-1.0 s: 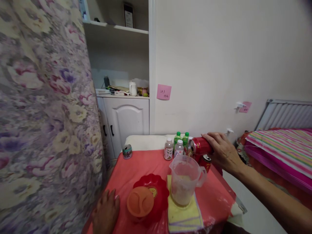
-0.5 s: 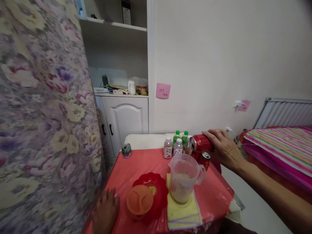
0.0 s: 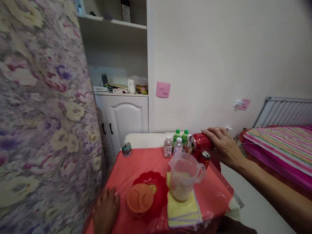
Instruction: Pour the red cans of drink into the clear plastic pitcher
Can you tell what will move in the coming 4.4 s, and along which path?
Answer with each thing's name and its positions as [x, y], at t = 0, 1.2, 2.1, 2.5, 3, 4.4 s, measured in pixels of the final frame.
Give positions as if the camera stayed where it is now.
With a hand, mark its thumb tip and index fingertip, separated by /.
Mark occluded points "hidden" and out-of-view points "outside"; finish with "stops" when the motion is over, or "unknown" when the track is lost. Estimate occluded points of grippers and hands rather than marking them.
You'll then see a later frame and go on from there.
red drink can: [200, 142] [199, 142] [197, 147] [194, 149] [188, 154] [193, 156]
right hand: [209, 142]/[201, 131] [206, 141]/[200, 132] [204, 142]/[195, 135] [200, 144]/[191, 139] [195, 152]/[183, 146] [199, 153]/[189, 146]

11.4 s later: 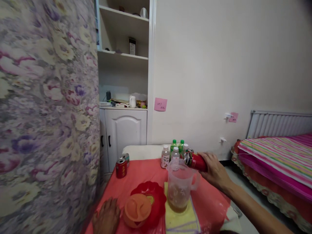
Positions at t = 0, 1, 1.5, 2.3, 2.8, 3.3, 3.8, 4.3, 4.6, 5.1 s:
red drink can: [196, 161] [195, 157] [197, 156] [197, 152] [197, 151] [197, 150] [196, 150] stops
right hand: [203, 168]/[197, 154] [202, 163]/[195, 149] [204, 162]/[196, 148] [202, 156]/[197, 144] [202, 155]/[198, 144] [203, 154]/[197, 143] [203, 154]/[196, 143] [203, 154]/[195, 144] [203, 154]/[193, 144] [203, 152]/[193, 143]

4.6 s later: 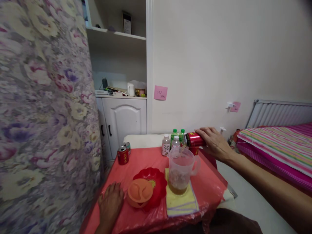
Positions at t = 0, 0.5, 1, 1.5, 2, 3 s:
red drink can: [195, 139] [195, 138] [196, 137] [194, 138] [188, 143] [187, 147]
right hand: [203, 142]/[194, 132] [203, 140]/[194, 131] [204, 138]/[196, 130] [201, 137]/[193, 130] [194, 140]/[185, 136] [194, 146]/[184, 140]

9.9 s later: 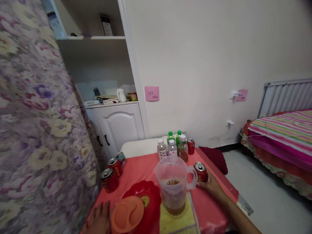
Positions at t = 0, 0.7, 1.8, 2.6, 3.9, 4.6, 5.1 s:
red drink can: [201, 173] [201, 171] [197, 158] [189, 159] [186, 157] [186, 152] [185, 150]
left hand: [105, 214]/[107, 203] [106, 213]/[107, 203] [108, 212]/[108, 204] [109, 212]/[108, 205] [110, 210]/[109, 204] stops
right hand: [197, 181]/[198, 167] [197, 179]/[199, 165] [198, 168]/[196, 150] [196, 166]/[188, 151] [195, 163]/[184, 148] [195, 158]/[184, 143] [195, 155]/[182, 141]

